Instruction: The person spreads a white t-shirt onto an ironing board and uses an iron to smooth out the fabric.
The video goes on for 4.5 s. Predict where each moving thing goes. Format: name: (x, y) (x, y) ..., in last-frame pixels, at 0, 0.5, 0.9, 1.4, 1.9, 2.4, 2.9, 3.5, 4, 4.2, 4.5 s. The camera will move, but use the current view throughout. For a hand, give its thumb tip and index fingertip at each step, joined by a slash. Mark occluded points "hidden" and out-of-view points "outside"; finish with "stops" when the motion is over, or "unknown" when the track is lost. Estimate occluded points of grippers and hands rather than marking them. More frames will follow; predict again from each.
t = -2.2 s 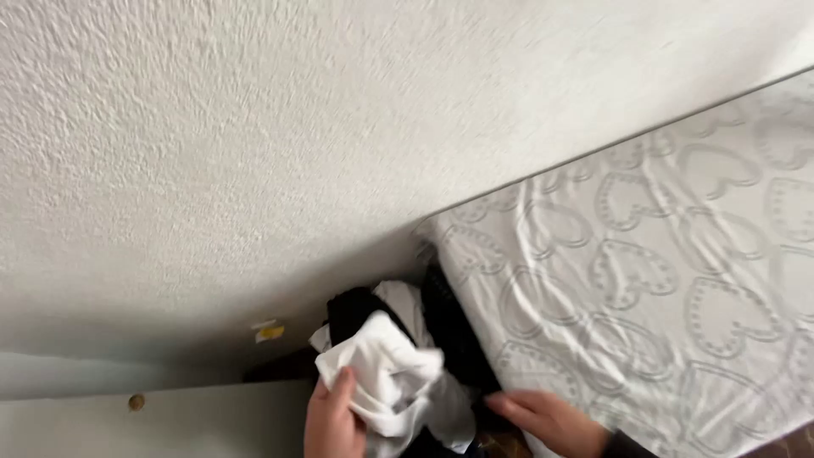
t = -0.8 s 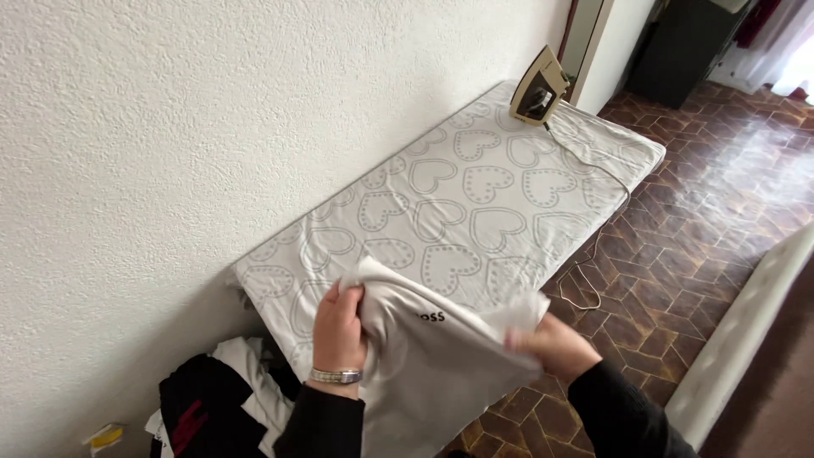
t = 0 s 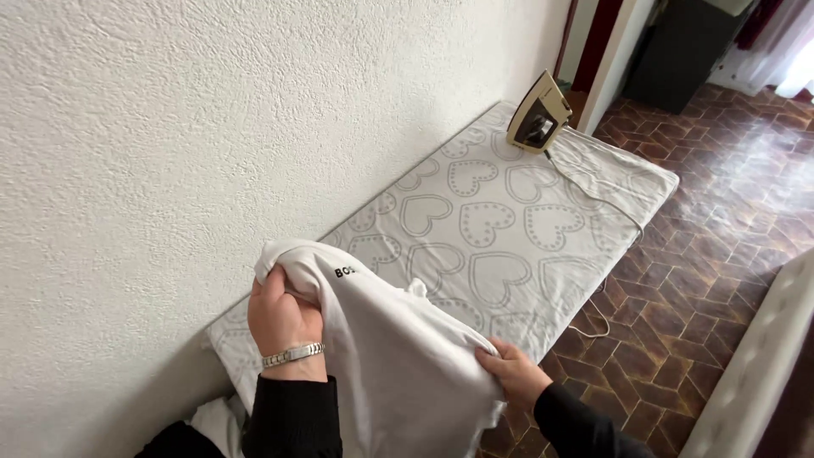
white printed t-shirt: (401, 363) (493, 258) (541, 255) (459, 156) (449, 199) (448, 224) (478, 237) (474, 244) (464, 257) (471, 256) (478, 242)
left hand: (278, 265)/(275, 254) (303, 222)/(288, 220) (340, 382)/(350, 356) (315, 187)/(291, 180) (360, 315)/(358, 317) (399, 307)/(385, 304) (411, 378)/(408, 376) (454, 358)/(441, 360) unknown
right hand: (476, 352)/(465, 345) (589, 250)/(583, 232) (689, 161)/(686, 161) (566, 86)/(567, 67) (589, 170)/(569, 165) (584, 196)/(578, 191) (613, 184)/(606, 186) (611, 218)/(607, 215) (618, 213)/(614, 217) (619, 211)/(608, 208) (607, 224)/(606, 223)

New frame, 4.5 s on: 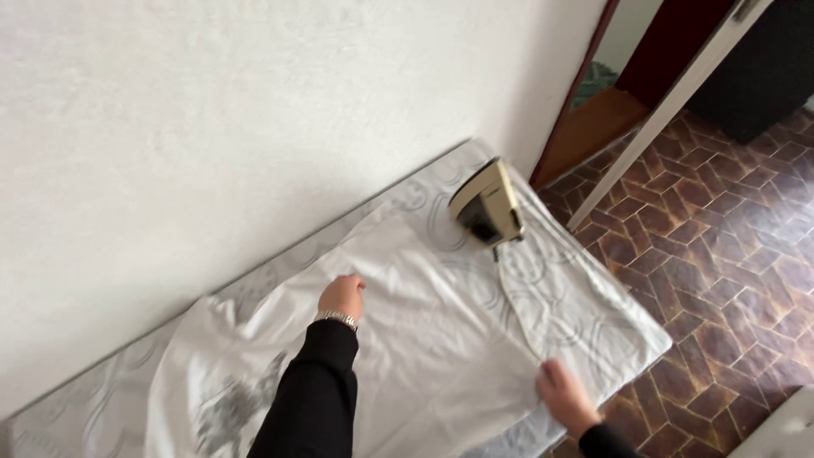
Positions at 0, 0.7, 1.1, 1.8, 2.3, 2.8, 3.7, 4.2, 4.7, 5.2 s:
white printed t-shirt: (369, 363) (406, 318) (415, 305) (407, 331) (421, 320) (402, 305) (391, 324) (392, 351) (384, 358) (385, 355)
left hand: (352, 292)/(363, 289) (390, 206)/(396, 209) (411, 182)/(421, 183) (398, 204)/(402, 207) (423, 197)/(423, 187) (476, 281)/(474, 256) (454, 347)/(447, 312) outside/(433, 455) outside outside
right hand: (541, 382)/(541, 376) (559, 386)/(557, 391) (572, 382)/(584, 393) unknown

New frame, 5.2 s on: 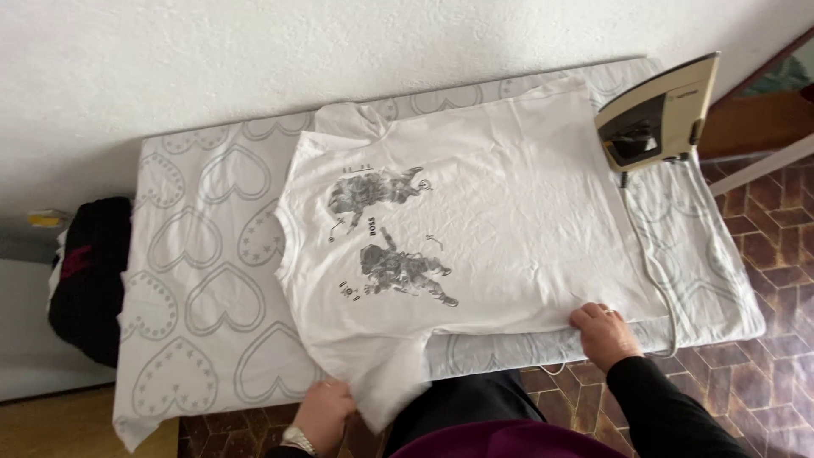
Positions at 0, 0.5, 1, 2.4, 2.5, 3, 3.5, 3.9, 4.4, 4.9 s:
white printed t-shirt: (460, 223) (456, 224) (454, 230) (448, 238) stops
left hand: (352, 415)/(348, 415) (322, 347)/(302, 346) (288, 328)/(294, 340) (340, 286)/(314, 271) (367, 256)/(350, 235) (332, 187)/(305, 170) (314, 168)/(291, 157) (296, 158)/(288, 157) (313, 174)/(293, 181) (291, 188)/(288, 185)
right hand: (587, 328)/(571, 324) (586, 315)/(590, 293) (584, 285)/(595, 255) (540, 206)/(537, 183) (525, 207)/(520, 184) (537, 138)/(537, 121) (558, 103)/(555, 88) (556, 107)/(562, 104) (516, 133)/(509, 116) (493, 141)/(480, 124)

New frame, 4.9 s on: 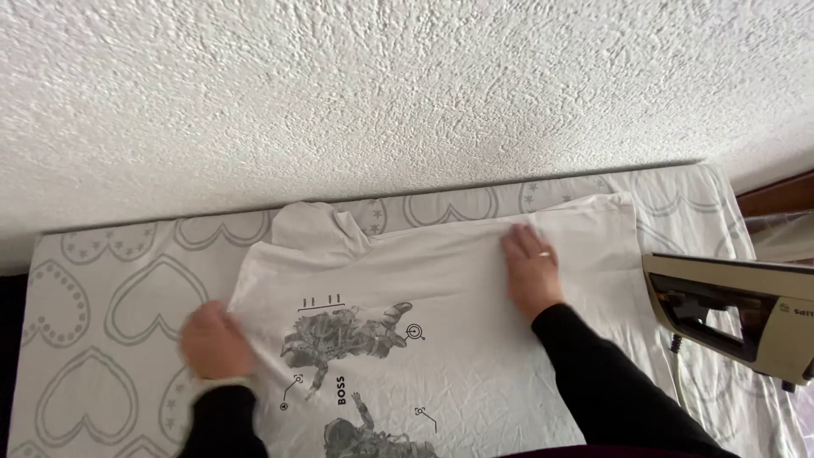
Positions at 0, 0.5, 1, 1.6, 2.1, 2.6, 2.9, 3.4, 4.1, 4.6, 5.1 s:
white printed t-shirt: (443, 350) (441, 350) (441, 348) (440, 336) (440, 336) (440, 336) (446, 327) (443, 330) (446, 324) (440, 324) (440, 317)
beige clothes iron: (740, 314) (740, 314) (740, 314) (740, 314) (795, 319) outside stops
left hand: (239, 316)/(236, 311) (372, 293)/(348, 259) (369, 292)/(345, 257) (365, 290)/(342, 253) (368, 289)/(343, 254) (418, 251)/(431, 228) (452, 240)/(448, 227) (463, 259)/(461, 265) (444, 233)/(443, 225) (444, 220)/(435, 219) (453, 260)/(458, 246)
right hand: (510, 263)/(494, 239) (454, 268)/(438, 246) (550, 255)/(555, 226) (668, 367)/(684, 367) (790, 361)/(805, 349) (710, 420)/(700, 432) (637, 214)/(645, 213) (620, 221)/(620, 204) (641, 201)/(642, 178) (631, 197)/(627, 181) (624, 192)/(618, 181)

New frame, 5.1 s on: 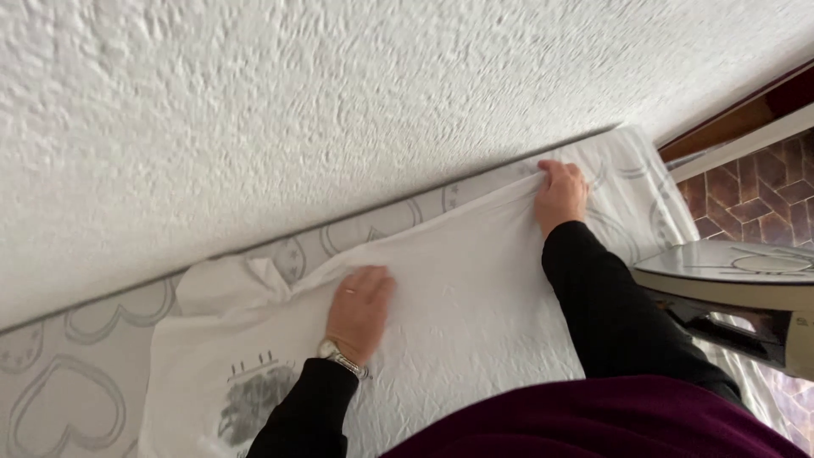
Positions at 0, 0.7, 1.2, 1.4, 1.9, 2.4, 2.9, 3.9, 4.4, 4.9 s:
white printed t-shirt: (401, 337) (393, 345) (399, 347) (405, 352) (417, 358) (412, 370) (412, 380) (407, 393) (408, 394) (407, 408)
left hand: (386, 288)/(388, 271) (388, 300)/(366, 257) (388, 298)/(365, 256) (386, 296)/(365, 256) (400, 308)/(384, 271) outside outside outside outside outside
right hand: (551, 176)/(543, 165) (464, 267)/(462, 236) (483, 332)/(478, 294) (559, 319)/(570, 288) (592, 405)/(584, 375) outside/(589, 442) outside/(553, 433) outside outside outside

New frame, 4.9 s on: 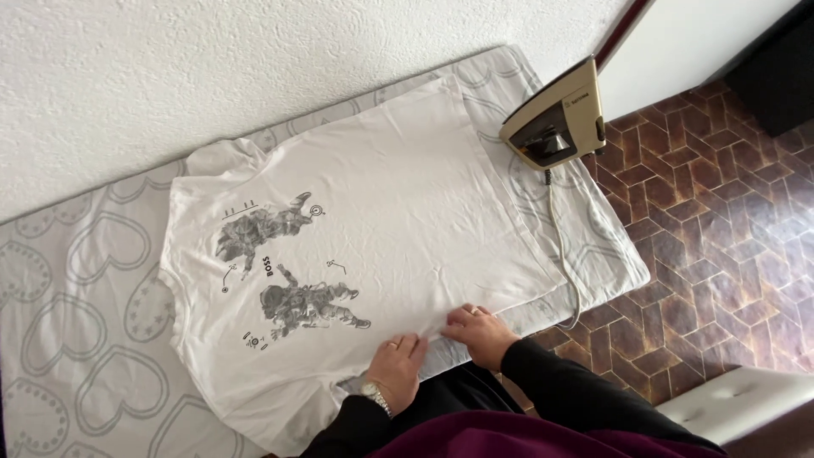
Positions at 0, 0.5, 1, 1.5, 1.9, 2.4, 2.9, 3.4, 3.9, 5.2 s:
beige clothes iron: (558, 120) (558, 120) (555, 121) (527, 164) (490, 255) (498, 266) (493, 284) (455, 305) (412, 333) (356, 313)
left hand: (416, 374)/(426, 343) (427, 374)/(439, 348) (435, 350)/(444, 329) (463, 368)/(463, 336) (447, 363)/(465, 344) (402, 361)/(408, 340) (372, 380)/(374, 366) (353, 384)/(350, 389) (337, 396)/(339, 388) (337, 398)/(338, 386)
right hand: (470, 344)/(444, 338) (549, 292)/(547, 276) (555, 163)/(566, 152) (522, 161)/(537, 155) (489, 267)/(492, 252) (500, 273)/(498, 265) (500, 299)/(500, 287) (461, 317)/(464, 302) (414, 349)/(415, 332) (359, 313)/(365, 303)

